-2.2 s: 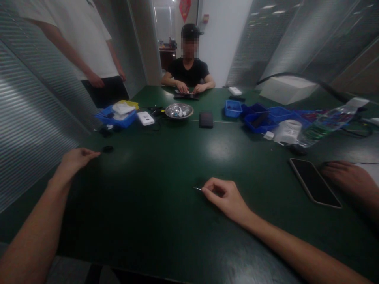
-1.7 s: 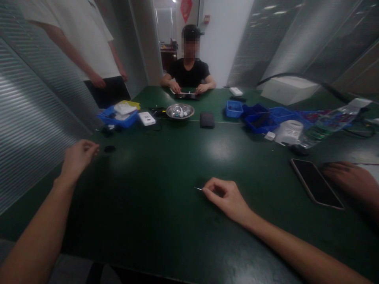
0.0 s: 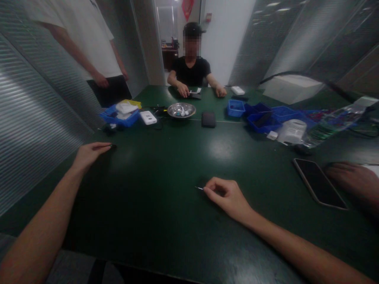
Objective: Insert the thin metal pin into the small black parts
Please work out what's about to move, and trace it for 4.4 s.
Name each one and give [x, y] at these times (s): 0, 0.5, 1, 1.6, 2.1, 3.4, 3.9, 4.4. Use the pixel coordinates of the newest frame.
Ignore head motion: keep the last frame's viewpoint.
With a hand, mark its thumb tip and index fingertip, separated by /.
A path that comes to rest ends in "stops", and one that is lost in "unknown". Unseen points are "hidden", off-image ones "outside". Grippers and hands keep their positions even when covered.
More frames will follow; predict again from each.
small round black part: [113, 148] [113, 148] [113, 147] [136, 150] [195, 187] [194, 189] [179, 189] [127, 149]
left hand: [111, 148]/[109, 144] [111, 147]/[109, 144] [111, 150]/[113, 147] [135, 153]/[137, 152] [195, 191]/[199, 188] [194, 195]/[199, 188] [174, 193]/[186, 184] [126, 151]/[126, 141]

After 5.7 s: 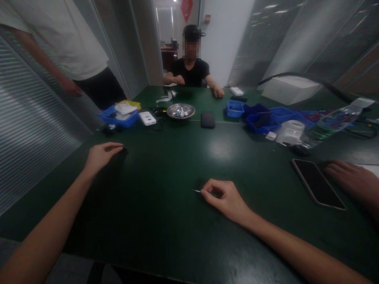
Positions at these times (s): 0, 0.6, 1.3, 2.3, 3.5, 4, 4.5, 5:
thin metal pin tool: [200, 192] [200, 191] [200, 192] [199, 192] [201, 189] [208, 186] [200, 191] [204, 189]
small round black part: [123, 151] [123, 151] [123, 151] [123, 151] [164, 163] [195, 183] stops
left hand: [122, 149]/[120, 146] [123, 150]/[120, 147] [123, 152]/[120, 149] [123, 151]/[121, 150] [162, 167]/[167, 165] [195, 189]/[200, 180] stops
right hand: [203, 192]/[204, 196] [203, 192]/[204, 197] [203, 193]/[204, 197] [203, 193]/[204, 198] [205, 190]/[206, 195] [212, 188]/[212, 194] [204, 192]/[205, 197] [207, 190]/[207, 195]

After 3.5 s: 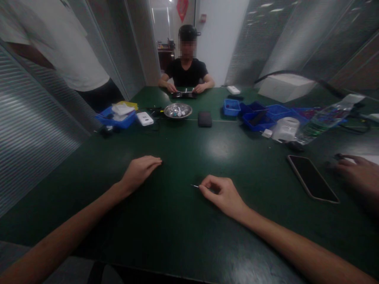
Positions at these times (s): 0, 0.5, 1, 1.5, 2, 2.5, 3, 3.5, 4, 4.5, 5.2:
thin metal pin tool: [197, 186] [203, 184] [196, 188] [199, 186] [199, 187] [197, 184] [198, 186] [201, 180] stops
small round black part: [160, 162] [191, 180] [192, 183] [190, 182] [190, 184] [191, 183] [189, 183] [192, 180] [163, 163] [106, 147] [104, 148]
left hand: [159, 166]/[164, 164] [191, 187]/[196, 177] [193, 189]/[199, 177] [192, 189]/[199, 178] [192, 190]/[199, 178] [193, 192]/[200, 176] [192, 191]/[194, 184] [192, 190]/[198, 176] [161, 168]/[166, 162] [108, 149]/[106, 146] [97, 150]/[96, 147]
right hand: [201, 187]/[202, 192] [207, 185]/[208, 191] [200, 189]/[200, 194] [203, 187]/[203, 192] [203, 188]/[203, 194] [200, 184]/[199, 189] [201, 187]/[202, 193] [204, 181]/[204, 188] stops

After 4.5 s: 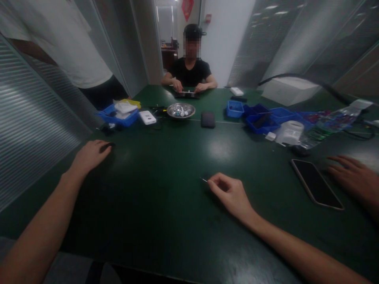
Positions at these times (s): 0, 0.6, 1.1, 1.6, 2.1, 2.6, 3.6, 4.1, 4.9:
small round black part: [110, 145] [108, 146] [108, 146] [108, 146] [108, 146] [108, 146] [108, 146] [110, 145] [140, 154]
left hand: [111, 147]/[109, 144] [100, 148]/[99, 145] [93, 141]/[96, 139] [100, 144]/[100, 141] [102, 144]/[100, 141] [104, 146]/[103, 144] [107, 146]/[107, 144] [109, 145]/[107, 145] [140, 156]/[139, 154]

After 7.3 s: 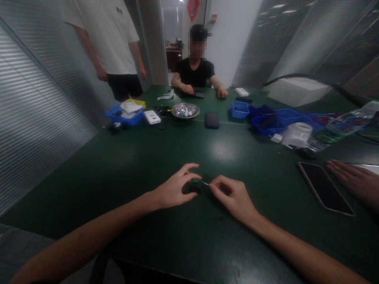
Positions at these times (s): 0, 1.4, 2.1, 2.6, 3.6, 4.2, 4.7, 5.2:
thin metal pin tool: [207, 184] [208, 186] [208, 186] [207, 185] [208, 185] [207, 186] [207, 191] [202, 191]
small round black part: [196, 184] [119, 145] [119, 145] [119, 145] [120, 146] [165, 163] [195, 188] [196, 187]
left hand: [197, 196]/[204, 180] [112, 146]/[110, 142] [107, 142]/[110, 140] [118, 145]/[115, 142] [119, 145]/[117, 143] [163, 166]/[167, 163] [196, 194]/[204, 179] [197, 194]/[204, 181]
right hand: [212, 185]/[212, 191] [212, 187]/[212, 192] [212, 187]/[211, 192] [211, 187]/[211, 192] [212, 187]/[211, 192] [211, 187]/[211, 192] [210, 193]/[212, 197] [206, 193]/[207, 197]

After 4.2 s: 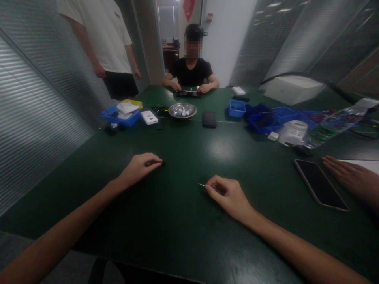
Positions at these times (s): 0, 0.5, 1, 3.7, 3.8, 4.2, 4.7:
thin metal pin tool: [204, 185] [203, 190] [198, 190] hidden [208, 232] [205, 205] [205, 205]
small round black part: [162, 163] [191, 187] [193, 187] [120, 142] stops
left hand: [160, 166]/[163, 163] [192, 194]/[200, 179] [194, 194]/[201, 180] [121, 144]/[116, 141] [120, 144]/[115, 140] [120, 144]/[115, 141] [124, 143]/[119, 140]

